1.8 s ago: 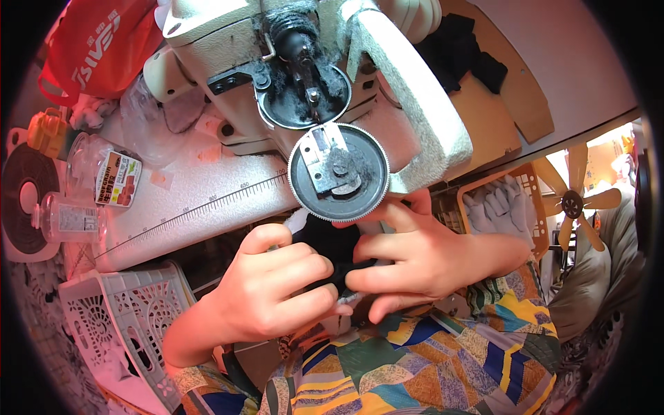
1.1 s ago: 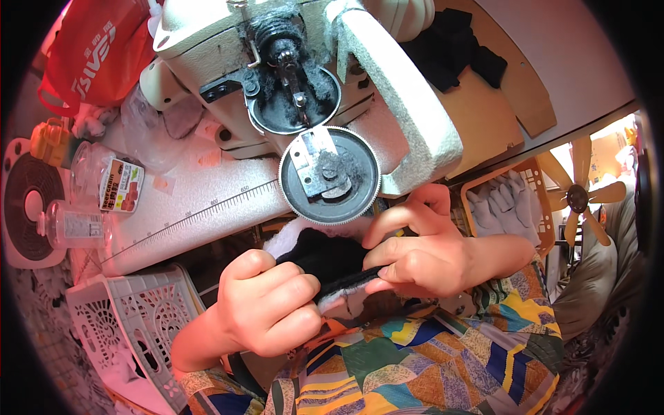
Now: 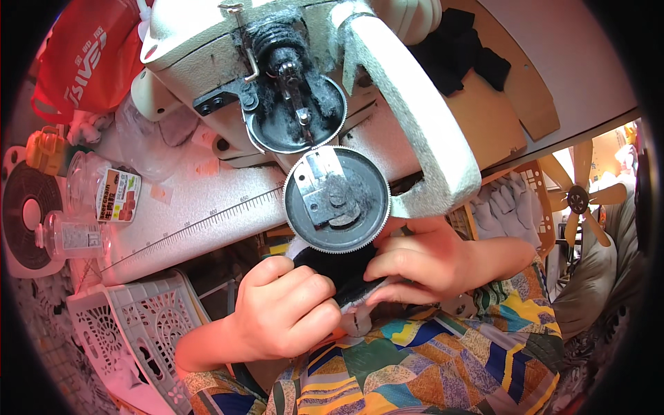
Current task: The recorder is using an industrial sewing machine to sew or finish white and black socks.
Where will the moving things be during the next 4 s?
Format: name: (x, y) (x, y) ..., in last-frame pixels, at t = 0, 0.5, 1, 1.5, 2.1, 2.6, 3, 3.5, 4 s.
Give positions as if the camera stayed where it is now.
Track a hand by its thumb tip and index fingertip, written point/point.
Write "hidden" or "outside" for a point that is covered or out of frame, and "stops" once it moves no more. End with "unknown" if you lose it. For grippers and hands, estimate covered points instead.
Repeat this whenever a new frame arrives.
white glove with black cuff: (340, 275) (340, 279) (332, 282) (289, 259) (292, 236) (280, 218) (286, 216) (284, 215) (301, 231)
left hand: (325, 320)/(319, 311) (333, 314)/(330, 308) (298, 248)/(306, 239) (262, 199)/(253, 181) (279, 199)/(270, 191) (277, 254)/(256, 222) (261, 226)/(240, 214) (242, 206)/(225, 206) (272, 207)/(250, 199)
right hand: (372, 300)/(376, 276) (382, 293)/(391, 284) (365, 246)/(353, 205) (337, 176)/(329, 158) (366, 159)/(358, 135) (333, 259)/(324, 244) (350, 248)/(332, 230) (342, 251)/(336, 231) (350, 259)/(350, 211)

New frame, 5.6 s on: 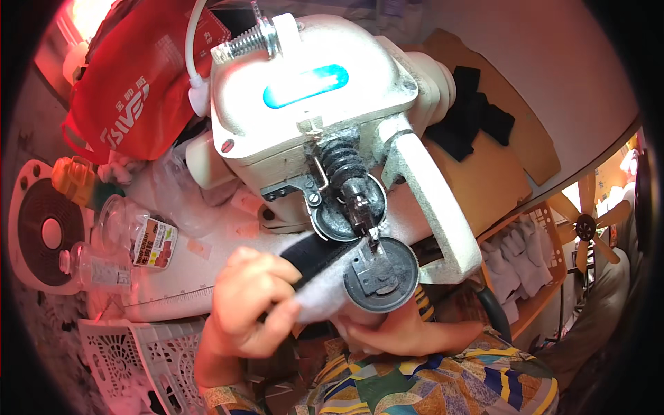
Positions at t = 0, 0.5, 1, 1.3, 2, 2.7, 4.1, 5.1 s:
white glove with black cuff: (324, 282) (323, 278) (336, 285) (323, 297) (329, 289) (325, 292) (338, 306) (333, 299)
left hand: (302, 300)/(287, 300) (291, 297)/(281, 293) (334, 299)/(319, 278) (291, 280)/(284, 279) (305, 273)/(297, 278) (295, 290)/(285, 279) (305, 293)/(277, 248) (318, 258)/(315, 246)
right hand: (341, 328)/(350, 273) (347, 318)/(350, 268) (356, 318)/(389, 236) (364, 322)/(359, 268) (381, 293)/(397, 237) (356, 328)/(356, 277) (361, 326)/(369, 248) (383, 293)/(395, 234)

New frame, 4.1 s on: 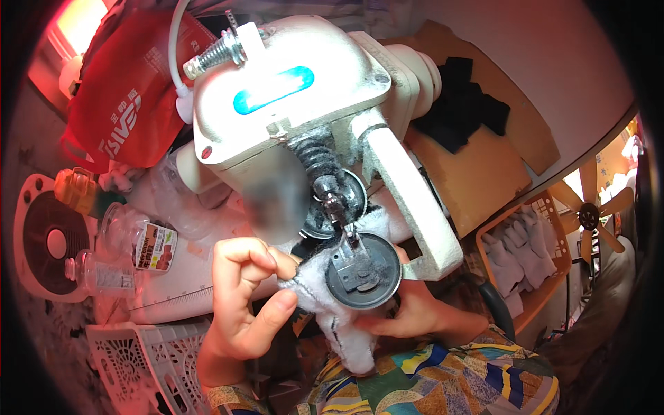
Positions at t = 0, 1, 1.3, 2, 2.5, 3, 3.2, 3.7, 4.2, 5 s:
white glove with black cuff: (330, 306) (325, 300) (330, 300) (354, 328) (339, 330) (344, 359) (336, 330) (347, 345) (315, 343) (314, 328)
left hand: (294, 295)/(263, 250) (307, 259)/(301, 247) (320, 255)/(311, 246) (325, 298)/(324, 292) (368, 370)/(355, 360) (320, 346)/(311, 356) (337, 338)/(327, 351) (343, 357)/(328, 328) (344, 397)/(314, 383) (310, 352)/(296, 344)
right hand: (357, 325)/(362, 246) (379, 291)/(389, 232) (398, 263)/(410, 212) (369, 285)/(363, 263) (363, 335)/(375, 299) (376, 354)/(389, 350) (361, 352)/(354, 342) (376, 351)/(370, 339) (357, 374)/(365, 375) (328, 364)/(326, 348)

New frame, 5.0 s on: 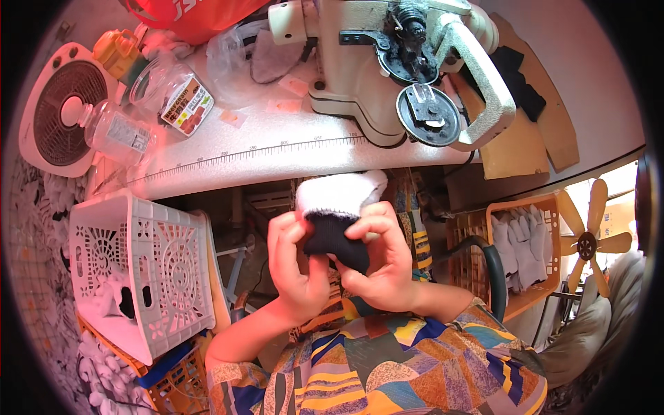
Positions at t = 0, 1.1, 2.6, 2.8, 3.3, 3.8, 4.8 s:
white glove with black cuff: (337, 213) (347, 236) (353, 228) (314, 262) (85, 296) (110, 301) (102, 311)
clear plastic drink bottle: (117, 133) (117, 133) (117, 133) (117, 133) (117, 133) (117, 133) (116, 147)
left hand: (319, 248)/(312, 227) (339, 279)/(325, 264) (355, 246)/(362, 226) (313, 256)/(298, 226) (83, 303)/(85, 303) (113, 273)/(98, 276) (114, 133)/(88, 141)
right hand: (337, 262)/(348, 230) (370, 235)/(382, 225) (356, 295)/(346, 290) (354, 314)/(338, 316) (345, 296)/(326, 287) (344, 292)/(327, 278) unknown

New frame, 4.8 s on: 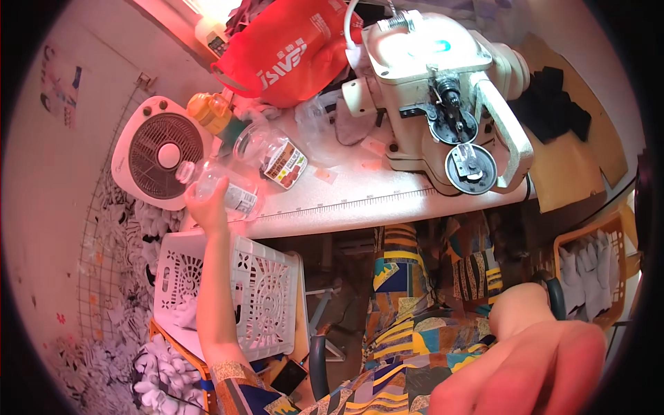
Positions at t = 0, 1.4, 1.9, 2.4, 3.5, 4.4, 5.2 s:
clear plastic drink bottle: (223, 190) (262, 334) (219, 338) (177, 344) (170, 345) stops
left hand: (222, 178)/(195, 181) (280, 342)/(190, 327) (225, 345)/(158, 349) (183, 355)/(132, 372) (179, 371)/(135, 382) (180, 372)/(136, 383) (178, 365)/(136, 380)

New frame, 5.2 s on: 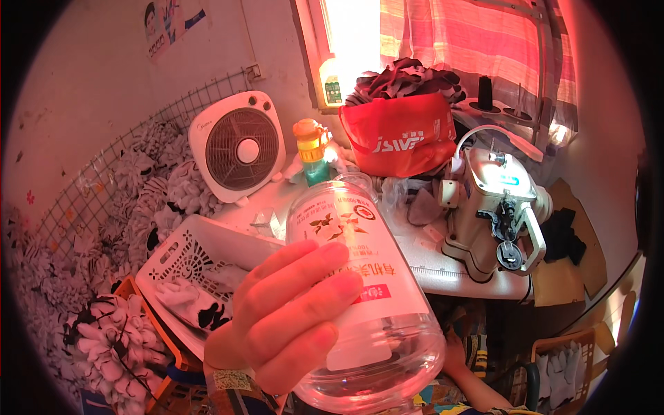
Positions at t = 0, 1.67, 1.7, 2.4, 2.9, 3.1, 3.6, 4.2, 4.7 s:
clear plastic drink bottle: (359, 295) (356, 290) (354, 291) (354, 291) (361, 296) (371, 309) (302, 188) (298, 191) (310, 186)
left hand: (371, 315)/(318, 327) (368, 315)/(313, 325) (366, 316)/(310, 326) (368, 314)/(311, 328) (368, 308)/(324, 305) (378, 306)/(358, 270) (324, 185)/(287, 157) (306, 181)/(291, 173) (210, 261)/(207, 263)

